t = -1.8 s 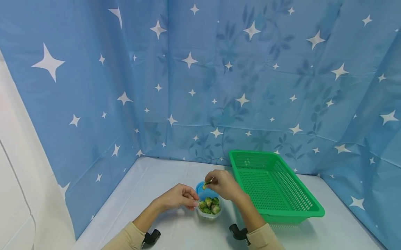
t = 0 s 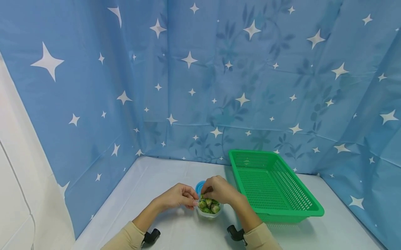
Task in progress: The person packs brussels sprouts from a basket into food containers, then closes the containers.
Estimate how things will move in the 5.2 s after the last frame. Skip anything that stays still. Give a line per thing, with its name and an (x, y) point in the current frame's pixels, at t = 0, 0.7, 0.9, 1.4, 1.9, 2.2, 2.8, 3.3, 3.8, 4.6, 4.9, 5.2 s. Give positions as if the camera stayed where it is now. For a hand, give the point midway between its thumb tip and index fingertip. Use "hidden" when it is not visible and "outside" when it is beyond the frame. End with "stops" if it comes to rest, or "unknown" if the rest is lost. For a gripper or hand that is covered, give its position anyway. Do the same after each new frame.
blue plastic container lid: (200, 188) (200, 188) (200, 188) (200, 188) (200, 188) (200, 188) (207, 187) (207, 184) (207, 173) (210, 194) (210, 200) (210, 201)
left hand: (201, 202) (201, 203) (201, 203) (201, 203) (200, 202) (199, 191) (202, 186) (202, 186) (202, 175) (202, 190) (203, 195) (204, 197)
right hand: (205, 197) (206, 198) (207, 198) (207, 198) (206, 191) (206, 179) (217, 186) (218, 182) (219, 171) (216, 185) (216, 190) (215, 191)

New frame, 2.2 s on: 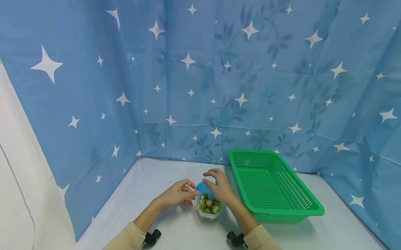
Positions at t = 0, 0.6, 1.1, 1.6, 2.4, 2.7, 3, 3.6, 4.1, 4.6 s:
blue plastic container lid: (205, 190) (207, 188) (207, 185) (206, 174) (209, 195) (209, 200) (209, 201) (209, 202) (209, 202) hidden
left hand: (199, 192) (202, 187) (202, 187) (202, 176) (202, 191) (204, 196) stops
right hand: (206, 179) (217, 186) (218, 182) (219, 172) (216, 185) (216, 190) stops

